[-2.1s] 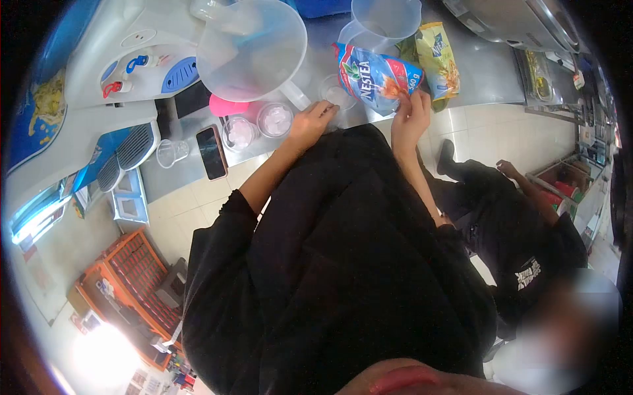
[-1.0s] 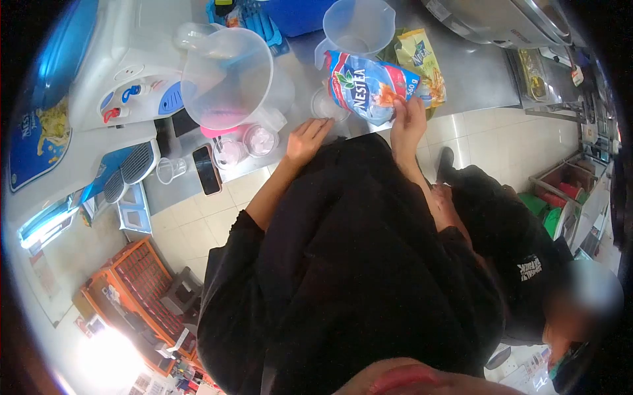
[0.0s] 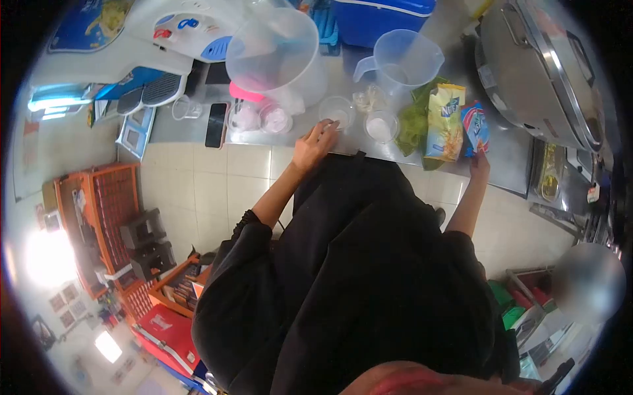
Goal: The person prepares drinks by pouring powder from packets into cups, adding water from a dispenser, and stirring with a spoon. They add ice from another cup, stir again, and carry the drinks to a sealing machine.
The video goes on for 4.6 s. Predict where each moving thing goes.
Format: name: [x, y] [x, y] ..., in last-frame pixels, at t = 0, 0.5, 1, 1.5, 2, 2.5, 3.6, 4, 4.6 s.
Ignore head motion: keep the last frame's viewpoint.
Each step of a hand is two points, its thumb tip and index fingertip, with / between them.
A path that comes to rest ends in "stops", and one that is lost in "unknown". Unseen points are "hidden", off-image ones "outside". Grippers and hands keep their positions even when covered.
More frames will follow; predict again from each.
clear plastic cup: [336, 114] [336, 114] [325, 115] [311, 118] [294, 121] [184, 60] [192, 49] [186, 79] [314, 137]
large clear plastic pitcher: [275, 56] [275, 56] [276, 55] [298, 46] stops
left hand: [333, 135]/[337, 124] [206, 130]/[205, 128] [263, 140]/[267, 120] [336, 128]/[336, 112] [294, 127]/[269, 97] [191, 60]/[160, 57] [193, 52]/[167, 49] [185, 82]/[157, 78] [231, 134]/[203, 105]
right hand: [479, 143]/[477, 140] [418, 127]/[411, 127] [370, 148]/[410, 145] [360, 128]/[408, 123] [414, 150]/[427, 145] [151, 42]/[115, 37] [151, 30]/[116, 30] [171, 89]/[169, 53] [293, 148]/[315, 111]

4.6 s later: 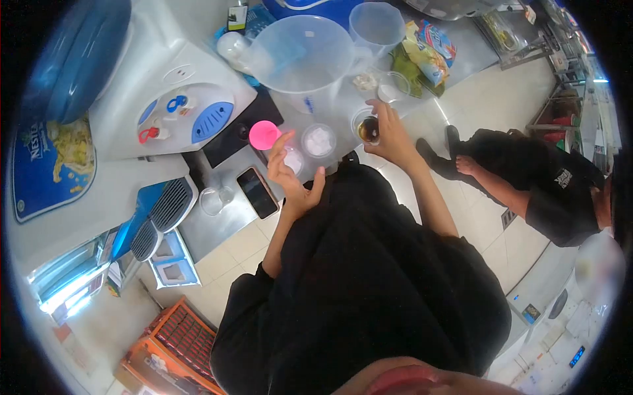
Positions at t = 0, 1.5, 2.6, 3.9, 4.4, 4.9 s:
clear plastic cup: [369, 126] hidden [358, 114] stops
clear plastic cup: [393, 88] [315, 290] [185, 134] [284, 173] [408, 100] [395, 95]
long black spoon: [255, 150] [255, 150] [255, 150] [255, 150] [260, 163] [202, 176]
left hand: [322, 164]/[287, 149] [137, 141]/[104, 126] [134, 141]/[90, 135] [191, 180]/[191, 176] [251, 139]/[248, 144] [196, 167]/[193, 156]
right hand: [369, 143]/[369, 100] [340, 264]/[280, 219] [176, 156]/[177, 124] [283, 190]/[276, 142] [393, 105]/[421, 87] [236, 127]/[222, 110]

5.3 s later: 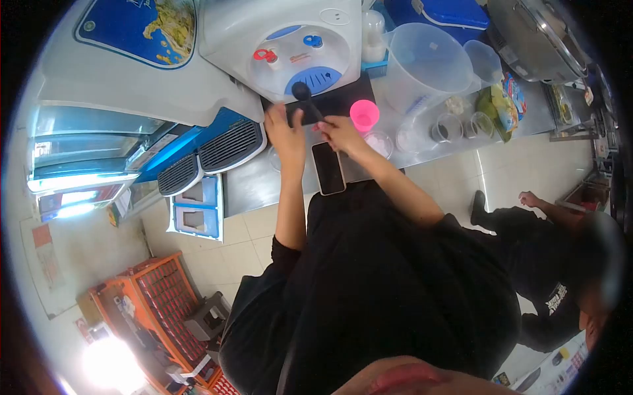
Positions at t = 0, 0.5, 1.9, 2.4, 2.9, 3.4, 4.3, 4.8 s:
clear plastic cup: [447, 128] [447, 128] [447, 128] [449, 130] [447, 131] [451, 134] [455, 142] [453, 143]
long black spoon: [314, 111] [304, 99] [400, 142] [485, 144] [467, 142] hidden hidden [486, 147]
left hand: [297, 113]/[280, 99] [264, 50]/[254, 17] [285, 119]/[291, 110] [450, 144]/[451, 107] [454, 141]/[458, 110] [458, 144]/[463, 116] [461, 154]/[474, 123] [460, 155]/[472, 124]
right hand: [318, 122]/[314, 128] [303, 102]/[299, 109] [414, 158]/[409, 150] [496, 153]/[496, 148] [469, 141]/[469, 134] [476, 148]/[470, 142] [488, 146]/[487, 144] [487, 150]/[484, 147]

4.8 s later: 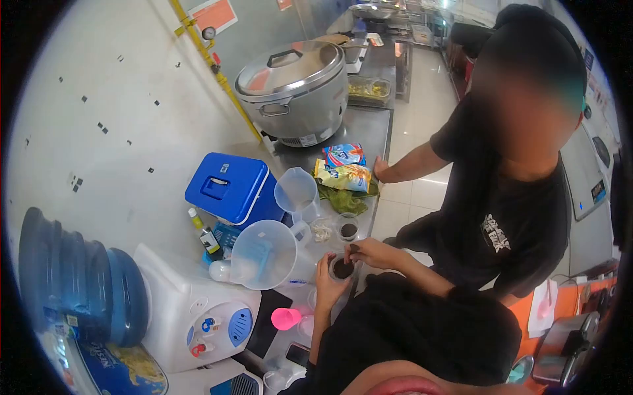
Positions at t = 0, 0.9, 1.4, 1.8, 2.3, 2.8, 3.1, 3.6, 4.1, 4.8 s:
long black spoon: [350, 252] [352, 251] [353, 260] [354, 267] [355, 276] [358, 266] [365, 247] [372, 244] [368, 257] [367, 237]
left hand: [349, 272]/[329, 250] [348, 276]/[328, 254] [351, 274]/[328, 248] [350, 264]/[325, 248] [350, 276]/[325, 261] [356, 265]/[333, 251] [360, 262]/[334, 249] [358, 256]/[317, 250] [359, 259]/[318, 253] [356, 263]/[320, 253]
right hand: [352, 255]/[348, 256] [349, 257]/[348, 256] [351, 266]/[347, 262] [365, 266]/[347, 264] [361, 277]/[352, 276] [367, 272]/[361, 269] [372, 231]/[367, 237] [384, 239]/[376, 239] [368, 258]/[358, 258] [377, 222]/[372, 227]

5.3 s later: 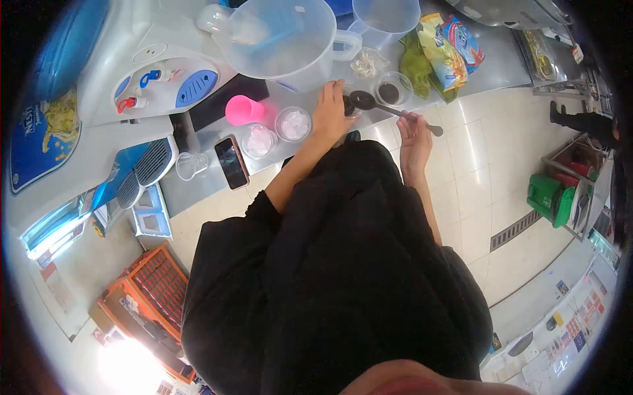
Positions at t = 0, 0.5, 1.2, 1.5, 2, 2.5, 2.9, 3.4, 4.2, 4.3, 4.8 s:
long black spoon: [394, 112] [364, 124] [215, 114] [181, 99] [181, 100] [183, 103] [194, 95] [174, 113] [185, 106] stops
left hand: [357, 114]/[343, 78] [235, 122]/[222, 102] [115, 110]/[87, 99] [115, 108]/[88, 97] [115, 109]/[86, 101] [102, 120]/[83, 103] [109, 117]/[83, 103] [112, 114]/[84, 106] stops
right hand: [422, 116]/[412, 112] [375, 136]/[372, 129] [231, 111]/[229, 108] [192, 87]/[191, 90] [188, 93]/[187, 95] [190, 95]/[190, 95] [206, 82]/[207, 87] [177, 106]/[180, 106] [198, 104]/[197, 100] stops

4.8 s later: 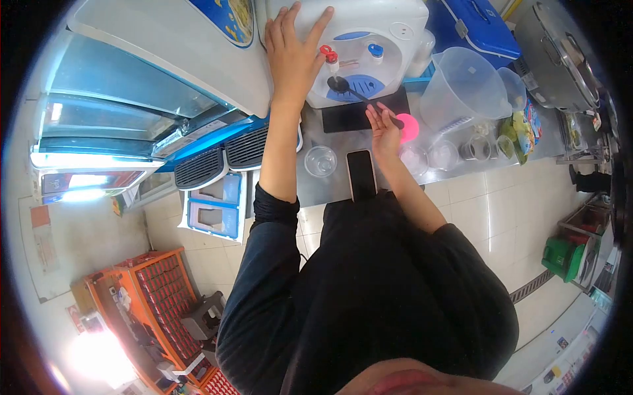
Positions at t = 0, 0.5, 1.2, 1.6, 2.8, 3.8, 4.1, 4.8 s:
long black spoon: [366, 101] [381, 106] [525, 177] [524, 162] [522, 165] [522, 164] [519, 165] [521, 158]
left hand: [329, 50]/[342, 12] [310, 53]/[340, 9] [364, 58]/[384, 18] [512, 167]/[521, 138] [505, 161]/[516, 139] [509, 161]/[514, 139] [508, 163]/[512, 138] [509, 163]/[508, 137]
right hand: [387, 107]/[380, 102] [407, 115]/[399, 108] [536, 192]/[532, 184] [525, 161]/[524, 156] [527, 171]/[523, 163] [522, 164]/[522, 159] [519, 168]/[519, 163] [520, 158]/[519, 155]

